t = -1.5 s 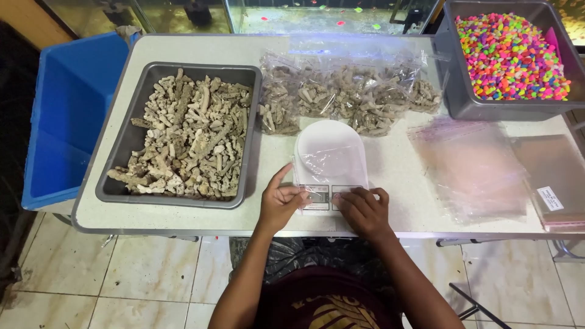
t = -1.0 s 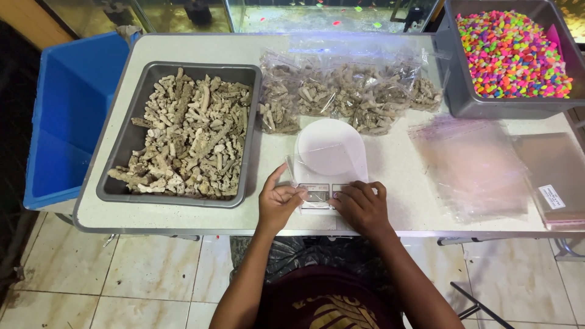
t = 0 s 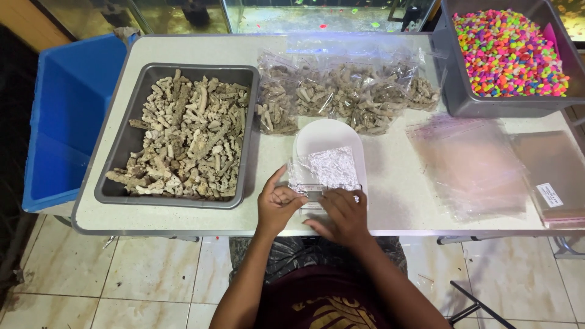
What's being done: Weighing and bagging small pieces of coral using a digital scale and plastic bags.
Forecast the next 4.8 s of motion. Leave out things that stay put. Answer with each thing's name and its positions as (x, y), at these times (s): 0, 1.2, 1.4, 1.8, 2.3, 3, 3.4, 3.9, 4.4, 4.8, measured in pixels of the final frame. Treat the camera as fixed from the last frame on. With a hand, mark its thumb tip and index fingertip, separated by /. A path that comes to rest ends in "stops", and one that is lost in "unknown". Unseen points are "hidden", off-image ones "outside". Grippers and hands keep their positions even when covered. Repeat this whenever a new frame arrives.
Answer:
clear plastic bag: (324, 172) (295, 173) (305, 175) (303, 170) (312, 176) (326, 186) (325, 188) (313, 196) (293, 202) (297, 204)
left hand: (305, 200)/(282, 166) (299, 199)/(286, 181) (304, 201)/(297, 186) (303, 197)/(293, 187) (313, 204)/(315, 192) (310, 208)/(318, 197) (309, 212)/(315, 195) (285, 250)/(291, 181) (257, 214)/(283, 163) (264, 217)/(280, 166)
right hand: (305, 222)/(317, 199) (319, 204)/(332, 208) (303, 215)/(304, 216) (302, 222)/(303, 207) (309, 205)/(304, 180) (311, 187)/(329, 155) (307, 181)/(322, 156) (299, 206)/(300, 172) (283, 221)/(273, 200) (278, 211)/(275, 200)

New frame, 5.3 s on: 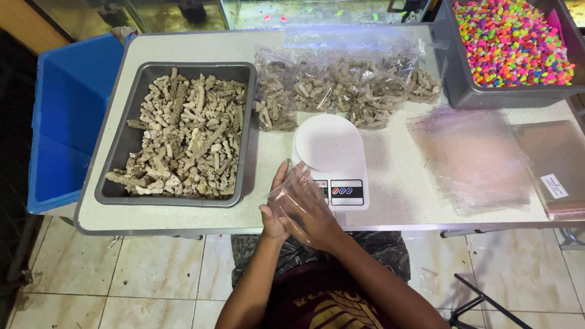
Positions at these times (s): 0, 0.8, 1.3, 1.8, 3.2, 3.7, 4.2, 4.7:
clear plastic bag: (300, 203) (298, 202) (296, 199) (296, 200) (294, 199) (291, 202) (279, 195) (296, 198)
left hand: (257, 209)/(285, 162) (262, 204)/(287, 163) (263, 203)/(289, 162) (262, 203)/(281, 159) (263, 207)/(294, 163) (258, 202)/(282, 159) (244, 194)/(267, 155) (262, 206)/(264, 157)
right hand: (278, 218)/(278, 192) (281, 214)/(278, 191) (278, 222)/(275, 191) (279, 228)/(275, 200) (282, 231)/(277, 195) (280, 236)/(275, 199) (300, 224)/(298, 214) (312, 208)/(311, 203)

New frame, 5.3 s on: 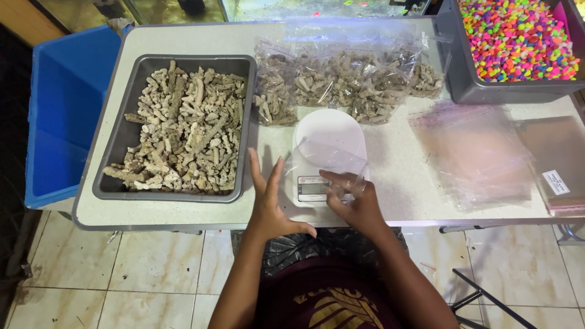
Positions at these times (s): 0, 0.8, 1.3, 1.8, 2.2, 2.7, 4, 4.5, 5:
clear plastic bag: (324, 171) (317, 187) (318, 190) (316, 185) (316, 186) (311, 183) (332, 140) (332, 134) (339, 140)
left hand: (318, 239)/(279, 156) (325, 243)/(298, 157) (324, 224)/(295, 157) (329, 225)/(281, 152) (330, 223)/(285, 151) (324, 214)/(276, 144) (344, 177)/(307, 104) (342, 177)/(308, 109) (341, 186)/(324, 116)
right hand: (328, 193)/(323, 179) (322, 206)/(308, 180) (323, 201)/(314, 173) (329, 185)/(323, 164) (328, 197)/(315, 172) (322, 229)/(335, 151) (322, 174)/(354, 112) (326, 163)/(361, 107) (324, 170)/(356, 107)

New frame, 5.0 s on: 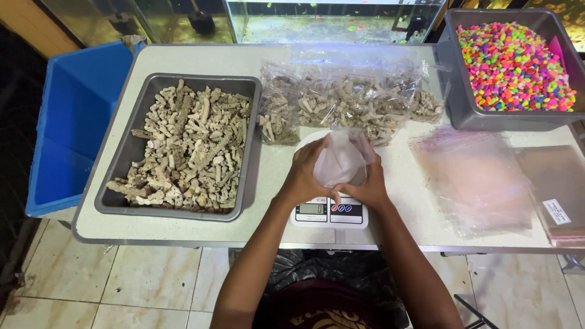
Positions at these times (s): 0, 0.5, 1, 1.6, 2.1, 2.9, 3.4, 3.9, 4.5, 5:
clear plastic bag: (341, 161) (338, 162) (336, 154) (337, 143) (334, 149) (326, 154) (324, 156) (324, 150) (328, 146) (328, 146)
left hand: (342, 206)/(326, 137) (333, 194)/(324, 139) (326, 161)/(316, 140) (307, 149)/(310, 146) (307, 153)/(310, 149) (308, 154)/(309, 150) (305, 151)/(306, 147) (306, 153)/(306, 148) (306, 155)/(300, 144) (269, 180)/(263, 175)
right hand: (325, 189)/(359, 129) (332, 183)/(357, 143) (335, 163)/(353, 147) (362, 149)/(360, 136) (358, 155)/(355, 147) (344, 172)/(350, 152) (331, 181)/(344, 159) (346, 166)/(344, 163) (352, 162)/(350, 163) (352, 163)/(351, 163)

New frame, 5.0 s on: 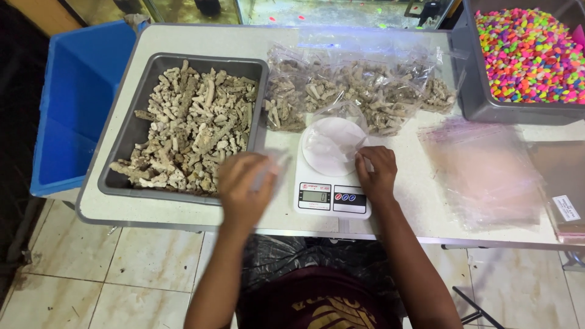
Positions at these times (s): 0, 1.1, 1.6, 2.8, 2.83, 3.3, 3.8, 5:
long grey-brown coral piece: (188, 94) (188, 94) (188, 94) (181, 86) (181, 85) (317, 123) (334, 141) (325, 136)
left hand: (274, 167)/(268, 162) (196, 141)/(195, 131) (186, 118)/(182, 115) (169, 102)/(168, 98) (173, 104)/(172, 99) (297, 130)/(305, 128) (328, 141)/(329, 143) (310, 129)/(296, 106)

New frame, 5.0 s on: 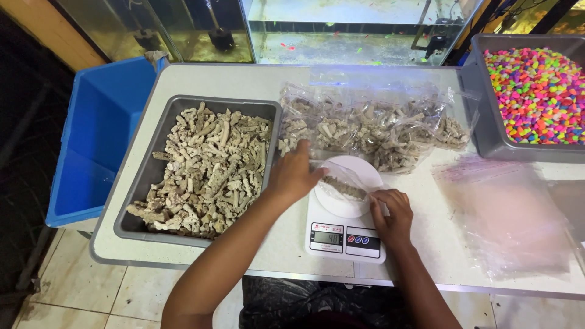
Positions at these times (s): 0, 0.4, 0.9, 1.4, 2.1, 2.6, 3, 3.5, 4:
clear plastic bag: (346, 181) (344, 172) (346, 174) (346, 190) (341, 206) (357, 192) (367, 176) (348, 196) (362, 180)
long grey-brown coral piece: (344, 187) (344, 187) (344, 187) (344, 187) (339, 199) (351, 194) (355, 183) (348, 192) (361, 182)
left hand: (326, 174)/(312, 151) (319, 155)/(326, 143) (324, 157)/(332, 147) (339, 175)/(337, 158) (322, 217)/(313, 187) (334, 177)/(346, 174) (354, 152)/(366, 155) (342, 204)/(337, 194) (344, 174)/(353, 168)
right hand: (373, 196)/(370, 196) (376, 196)/(373, 196) (379, 193)/(377, 193) (365, 205)/(372, 189) (359, 258)/(375, 210) (370, 195)/(372, 199) (383, 186)/(383, 174) (362, 200)/(362, 198) (377, 193)/(376, 177)

